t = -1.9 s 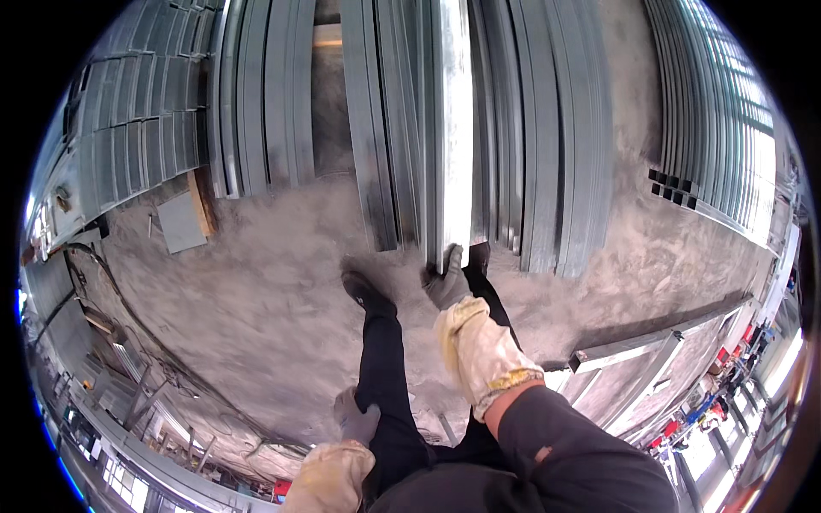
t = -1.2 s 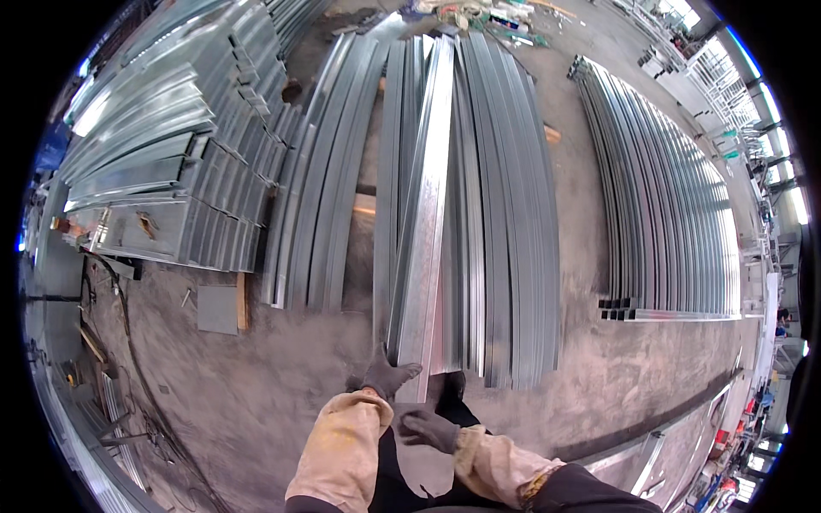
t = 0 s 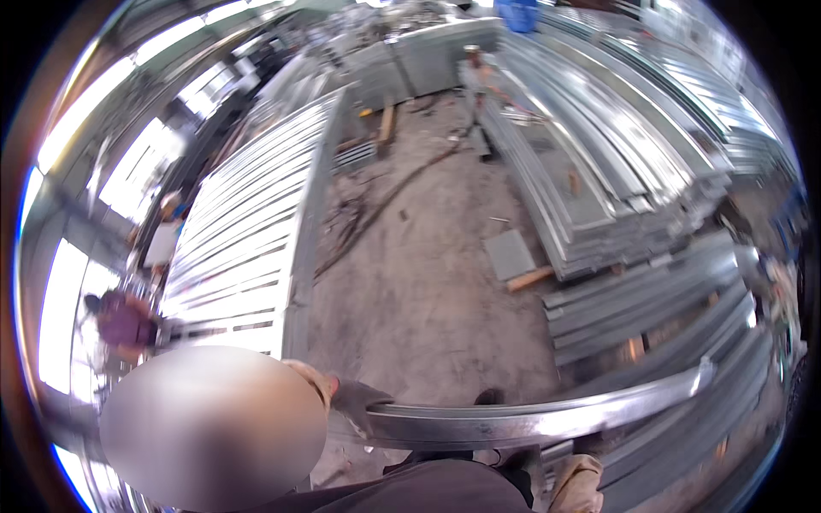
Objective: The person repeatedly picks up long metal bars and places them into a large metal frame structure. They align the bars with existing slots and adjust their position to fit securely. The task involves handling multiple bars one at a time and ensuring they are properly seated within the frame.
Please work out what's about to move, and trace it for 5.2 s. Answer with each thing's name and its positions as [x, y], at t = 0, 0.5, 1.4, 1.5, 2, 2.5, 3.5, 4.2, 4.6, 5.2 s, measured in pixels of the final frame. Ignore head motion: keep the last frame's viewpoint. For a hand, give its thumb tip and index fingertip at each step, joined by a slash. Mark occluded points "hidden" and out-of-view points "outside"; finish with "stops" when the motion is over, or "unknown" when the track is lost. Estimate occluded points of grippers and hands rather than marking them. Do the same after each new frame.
long galvanized metal bar: [564, 418] [444, 489] [220, 357] [221, 325] [224, 272] [253, 294] [223, 380] [182, 414] [184, 418] [206, 448]
left hand: [368, 439]/[395, 411] [292, 483]/[303, 446] [245, 498]/[226, 471] [254, 502]/[234, 479] [283, 419]/[275, 416] [284, 403]/[276, 409] [323, 497]/[289, 494] [275, 449]/[269, 470] [268, 441]/[266, 468] [274, 461]/[263, 474]
right hand: [608, 417]/[596, 406] [598, 441]/[584, 433] [319, 309]/[336, 290] [292, 285]/[304, 283] [279, 230]/[275, 230] [278, 242]/[287, 246] [257, 358]/[262, 354] [223, 431]/[226, 422] [214, 432]/[220, 428] [232, 455]/[226, 435]

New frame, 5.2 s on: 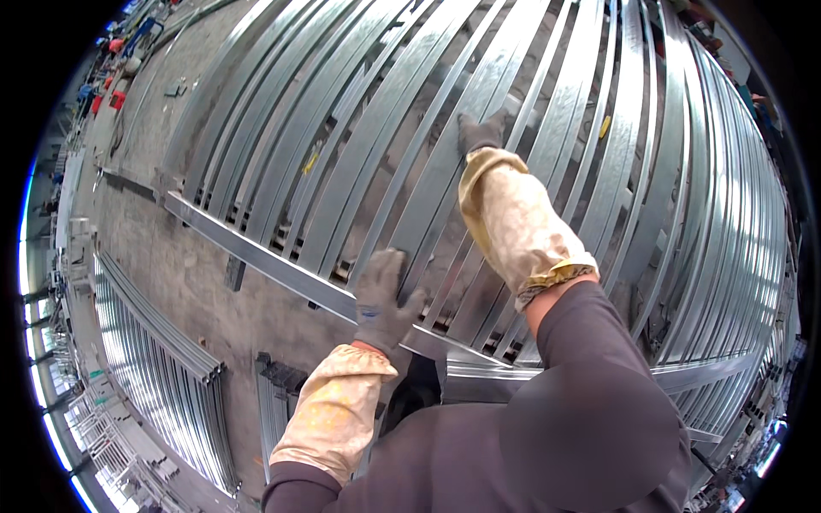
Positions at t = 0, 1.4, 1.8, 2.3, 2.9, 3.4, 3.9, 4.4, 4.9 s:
long galvanized metal bar: [481, 103] [482, 50] stops
long galvanized metal bar: [667, 377] [719, 462] [703, 409] [706, 431] [701, 440] [696, 439] [695, 397] [683, 387] [704, 463]
left hand: [416, 297]/[394, 256] [464, 387]/[492, 350] [464, 377]/[484, 343] [466, 374]/[488, 339] [466, 376]/[487, 338] [462, 378]/[484, 340] [455, 383]/[478, 341] [457, 387]/[475, 348] [462, 437]/[473, 403]
right hand: [459, 115]/[505, 111] [678, 353]/[681, 346] [582, 259]/[563, 219] [560, 222]/[560, 193] [520, 262]/[516, 226] [609, 344]/[603, 322] [692, 428]/[689, 421] [663, 376]/[654, 372] [652, 386]/[646, 376]

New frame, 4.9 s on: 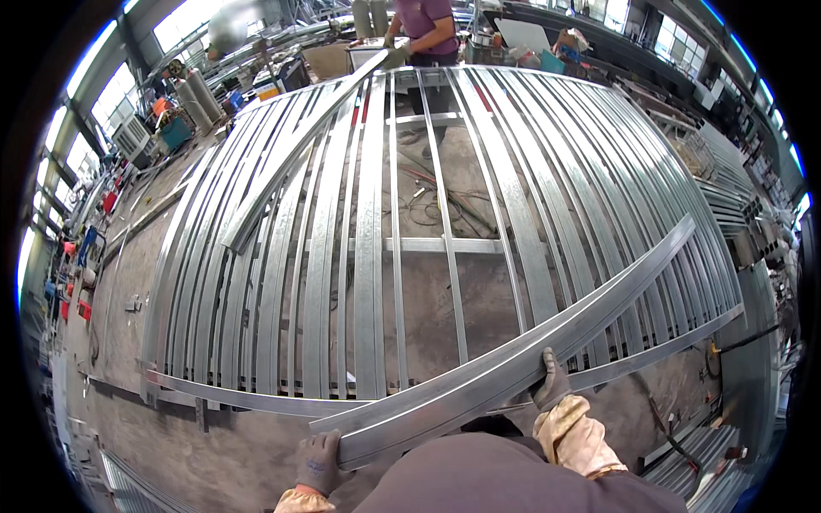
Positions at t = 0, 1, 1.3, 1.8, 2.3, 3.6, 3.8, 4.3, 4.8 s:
long galvanized metal bar: [552, 349] [404, 203] [399, 205] [414, 219] [441, 266] [401, 202] stops
long galvanized metal bar: [526, 344] [526, 344] [526, 344] [526, 344] [478, 376] [557, 372] [558, 360] [496, 246] [459, 186]
left hand: [352, 471]/[336, 436] [434, 386]/[415, 396] [437, 379]/[417, 387] [437, 376]/[419, 374] [388, 421]/[385, 393] [420, 467]/[408, 435] [411, 481]/[386, 443] outside/[362, 498] [493, 431]/[446, 414]
right hand: [546, 349]/[539, 346] [405, 197]/[408, 203] [408, 191]/[413, 195] [420, 313]/[428, 315] [431, 306]/[435, 314] [580, 347]/[597, 333] [575, 336]/[572, 333] [479, 265]/[481, 268] [447, 202]/[462, 206]

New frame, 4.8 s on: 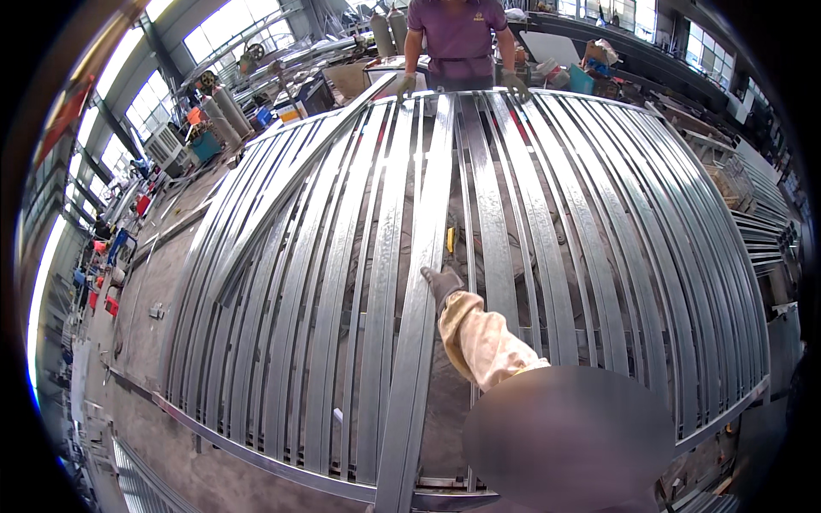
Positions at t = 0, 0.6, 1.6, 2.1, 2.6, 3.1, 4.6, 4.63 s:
long galvanized metal bar: [426, 263] [449, 232] [447, 384] [444, 341] stops
left hand: outside/[373, 505] [460, 478]/[411, 454] [401, 504]/[385, 479] [469, 444]/[471, 418] [475, 438]/[472, 405] [511, 430]/[488, 406] [507, 422]/[481, 408] [507, 421]/[481, 407]
right hand: [425, 272]/[448, 271] [442, 236]/[456, 236] [461, 402]/[474, 392] [623, 452]/[642, 443] [619, 459]/[634, 447] [615, 460]/[634, 448] [619, 384]/[626, 386] [620, 383]/[626, 386]

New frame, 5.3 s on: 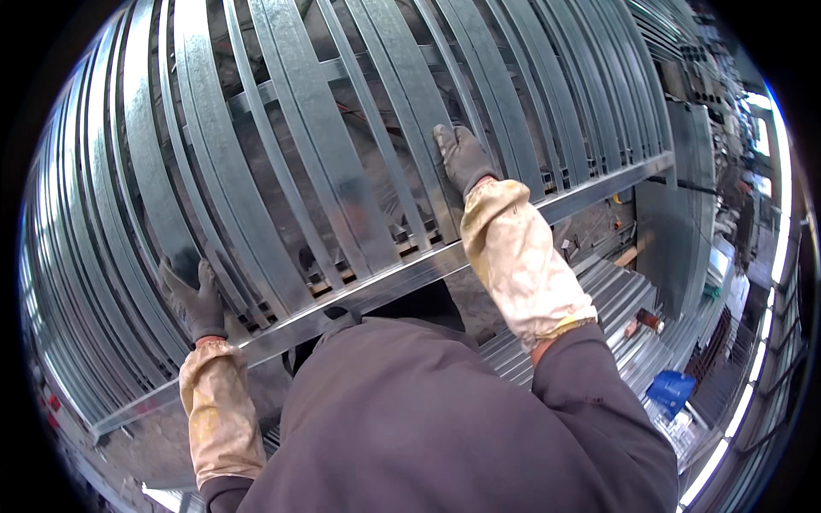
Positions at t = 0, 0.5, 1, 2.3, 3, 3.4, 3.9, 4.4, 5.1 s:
long galvanized metal bar: hidden hidden hidden [514, 60] [530, 42] [527, 71] [499, 54] [488, 63] [512, 43]
long galvanized metal bar: hidden hidden hidden hidden [621, 75] [621, 75] [621, 75] [595, 69] [640, 59]
left hand: [202, 263]/[164, 257] [372, 213]/[370, 195] [371, 210]/[360, 208] [538, 198]/[539, 163] [564, 168]/[543, 148] [556, 164]/[532, 146] [539, 172]/[517, 158] [533, 177]/[511, 163] [553, 165]/[533, 150]
right hand: [432, 129]/[442, 135] [490, 120]/[498, 111] [567, 120]/[572, 111] [540, 112]/[534, 131] [548, 123]/[540, 116] [575, 103]/[577, 107] [629, 103]/[627, 93] [603, 93]/[603, 105] [650, 94]/[647, 104]

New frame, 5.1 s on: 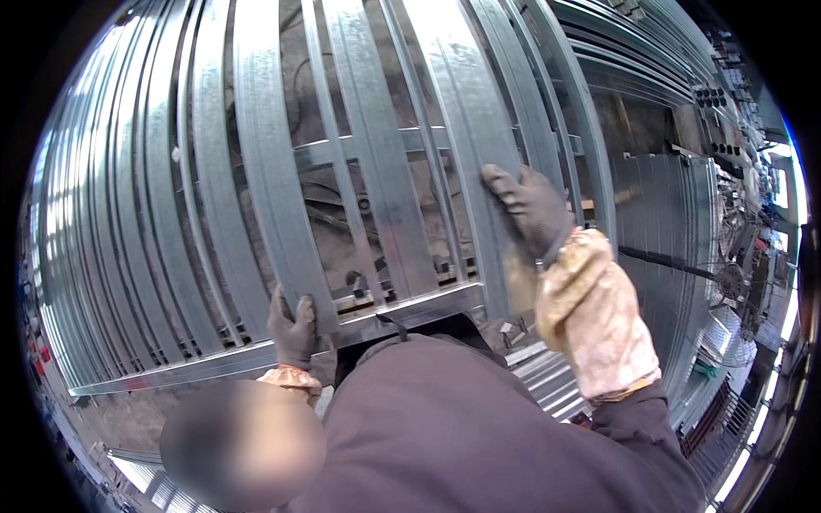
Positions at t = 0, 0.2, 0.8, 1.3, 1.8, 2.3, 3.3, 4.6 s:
long galvanized metal bar: [267, 154] [262, 144] [257, 87] [237, 142] [268, 153] [286, 53] [267, 58] [237, 139]
long galvanized metal bar: [464, 103] [431, 91] [381, 89] [368, 127] [368, 127] [375, 23] [325, 26] [237, 112]
left hand: [305, 299]/[289, 280] [305, 299]/[298, 286] [307, 291]/[301, 281] [298, 299]/[294, 292] [310, 295]/[306, 295] [342, 278]/[331, 272] [331, 271]/[327, 281] [310, 326]/[263, 297]
right hand: [485, 166]/[488, 186] [460, 170]/[464, 193] [388, 221]/[412, 193] [531, 159]/[548, 161] [439, 205]/[454, 170] [377, 175]/[431, 122] [391, 149]/[386, 150] [250, 57]/[237, 80]

